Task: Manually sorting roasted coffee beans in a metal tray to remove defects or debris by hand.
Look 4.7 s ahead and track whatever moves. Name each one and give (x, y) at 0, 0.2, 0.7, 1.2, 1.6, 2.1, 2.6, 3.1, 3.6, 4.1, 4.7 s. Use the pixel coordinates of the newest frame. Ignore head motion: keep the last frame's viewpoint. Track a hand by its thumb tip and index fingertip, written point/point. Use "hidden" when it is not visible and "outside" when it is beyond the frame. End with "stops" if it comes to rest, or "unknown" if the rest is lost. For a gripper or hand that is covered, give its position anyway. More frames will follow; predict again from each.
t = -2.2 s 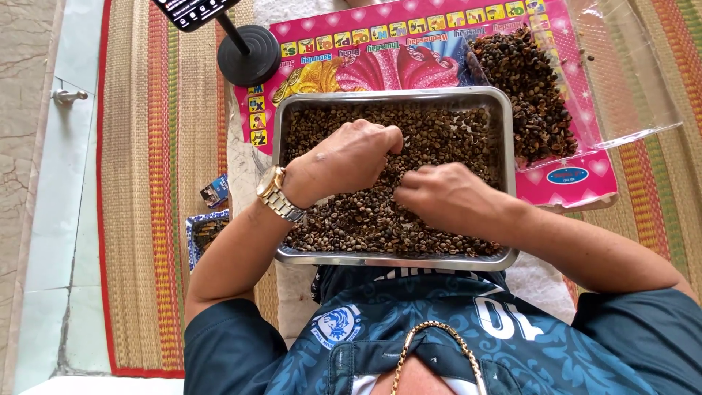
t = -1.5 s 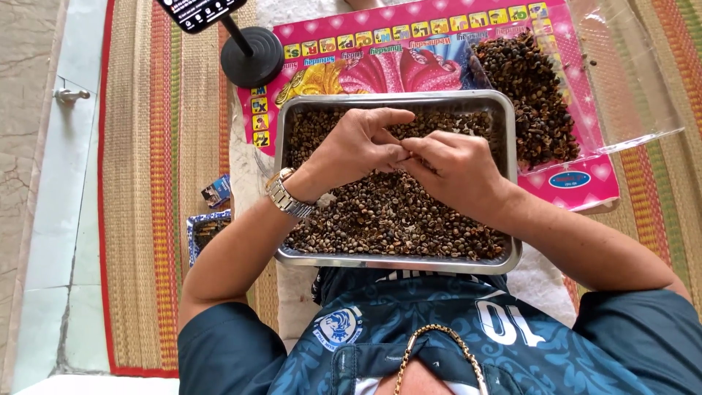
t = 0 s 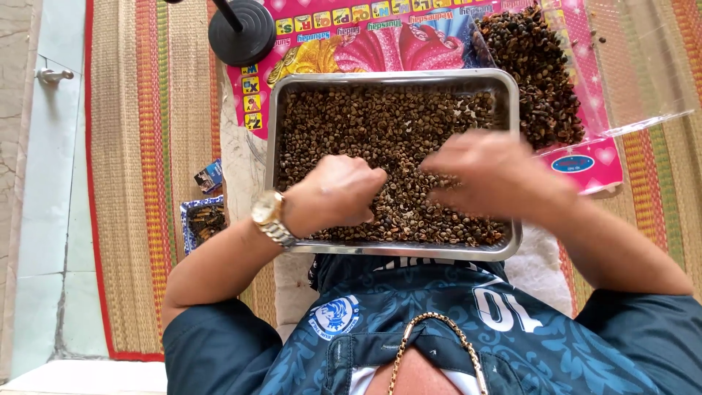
left hand: (360, 204)/(367, 187) (367, 175)/(378, 173) (376, 131)/(385, 147) (377, 152)/(383, 157) (388, 143)/(390, 155) (391, 142)/(390, 157) (375, 149)/(383, 168) (386, 141)/(397, 154) (401, 131)/(405, 145) (444, 139)/(436, 135) (369, 171)/(370, 171)
right hand: (431, 188)/(431, 163) (405, 234)/(387, 223) (422, 167)/(410, 174) (432, 151)/(427, 153) (429, 156)/(426, 153) (427, 158)/(421, 155) (427, 170)/(425, 163) (427, 173)/(426, 164) (426, 147)/(418, 129) (459, 106)/(432, 118) (516, 69)/(510, 57)

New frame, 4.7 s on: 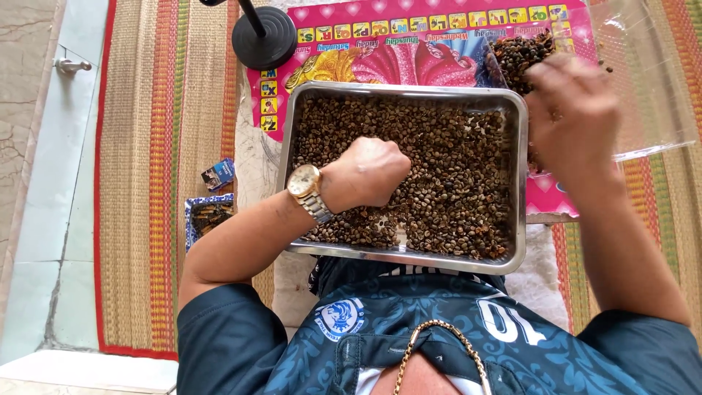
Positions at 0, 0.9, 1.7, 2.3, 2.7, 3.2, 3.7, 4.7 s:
dark coffee bean: hidden (412, 160) (413, 173) (453, 170) hidden hidden hidden hidden
left hand: (377, 179)/(378, 180) (412, 160)/(408, 165) (398, 157)/(401, 165) (370, 186)/(372, 176) (373, 192)/(377, 179) (351, 179)/(354, 166) (363, 201)/(369, 201) (424, 159)/(422, 168)
right hand: (526, 92)/(521, 80) (416, 163)/(405, 154) (418, 174)/(413, 168) (463, 171)/(457, 170) (434, 191)/(425, 191) (566, 99)/(558, 86) (411, 232)/(413, 206) (449, 164)/(455, 168)

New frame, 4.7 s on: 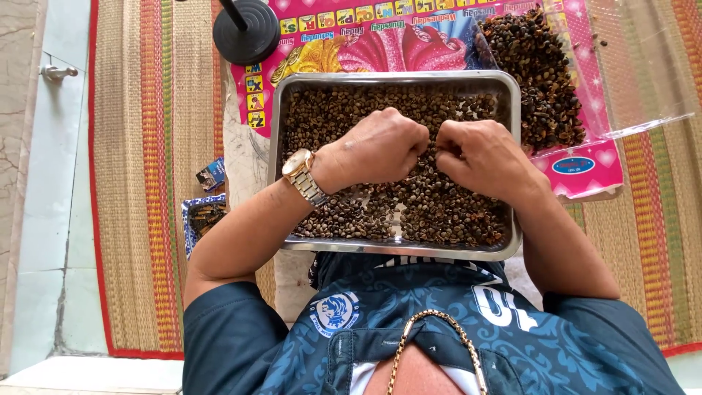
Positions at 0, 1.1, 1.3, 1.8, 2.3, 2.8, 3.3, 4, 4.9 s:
left hand: (412, 147)/(411, 156) (401, 136)/(401, 151) (397, 144)/(396, 157) (408, 142)/(412, 147) (406, 160)/(405, 163) (395, 169)/(399, 178) (387, 140)/(399, 141) (404, 120)/(420, 116) (413, 113)/(421, 108)
right hand: (439, 151)/(445, 154) (436, 155)/(433, 149) (433, 162)/(428, 158) (434, 144)/(435, 143) (541, 54)/(539, 55) (438, 197)/(438, 172) (445, 151)/(438, 148) (440, 117)/(428, 117) (432, 121)/(423, 117)

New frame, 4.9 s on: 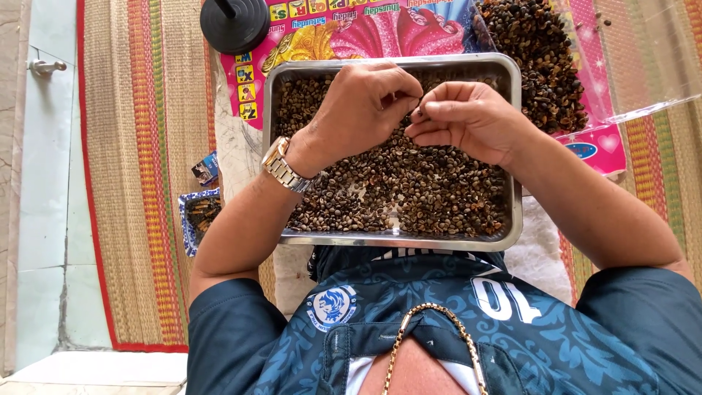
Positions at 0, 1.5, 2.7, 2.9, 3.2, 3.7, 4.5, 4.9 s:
left hand: (411, 102)/(419, 97) (400, 120)/(408, 118) (404, 153)/(407, 160) (411, 172)/(403, 173) (399, 156)/(396, 162) (403, 133)/(409, 129) (408, 125)/(417, 121) (406, 141)/(406, 145)
right hand: (432, 109)/(423, 106) (427, 131)/(426, 126) (432, 170)/(429, 165) (442, 137)/(438, 129) (469, 159)/(497, 145) (433, 137)/(427, 136) (444, 130)/(437, 128) (436, 129)/(436, 131)

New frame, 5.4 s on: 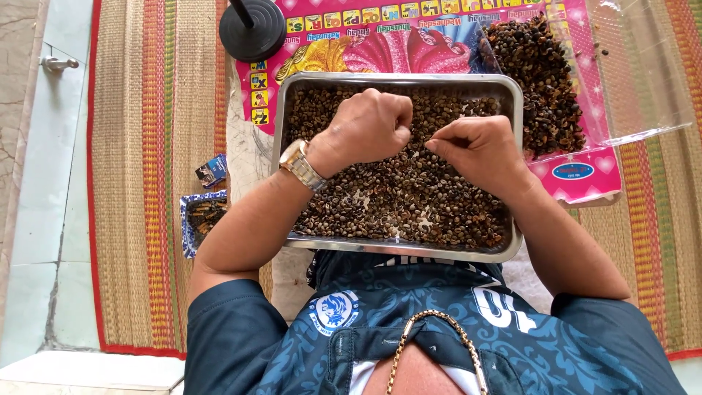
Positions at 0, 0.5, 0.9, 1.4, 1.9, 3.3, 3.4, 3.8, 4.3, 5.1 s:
left hand: (400, 124)/(400, 132) (399, 180)/(396, 174) (410, 217)/(411, 212) (413, 160)/(413, 164) (419, 198)/(422, 190) (421, 131)/(431, 136) (414, 132)/(426, 133) (425, 169)/(426, 174) (381, 137)/(377, 140) (407, 159)/(398, 162)
right hand: (433, 142)/(436, 144) (559, 70)/(582, 41) (458, 209)/(455, 188) (439, 210)/(445, 209) (461, 169)/(465, 142) (443, 168)/(442, 157) (440, 189)/(435, 173) (419, 229)/(400, 220) (438, 157)/(450, 130) (435, 161)/(435, 160)

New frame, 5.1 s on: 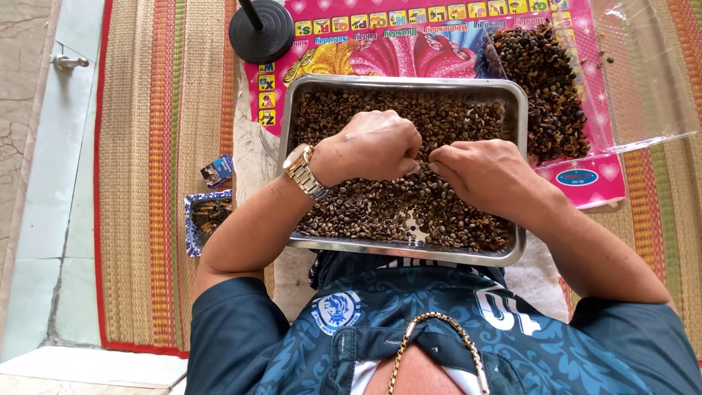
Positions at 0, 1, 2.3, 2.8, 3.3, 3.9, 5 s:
left hand: (412, 160)/(402, 163) (433, 89)/(442, 94) (404, 182)/(406, 180) (407, 148)/(410, 158) (411, 145)/(416, 152) (398, 181)/(392, 182) (415, 134)/(424, 137)
right hand: (440, 162)/(439, 161) (433, 134)/(431, 135) (469, 143)/(471, 138) (436, 168)/(432, 165) (456, 153)/(437, 146) (451, 194)/(456, 177) (459, 148)/(447, 147)

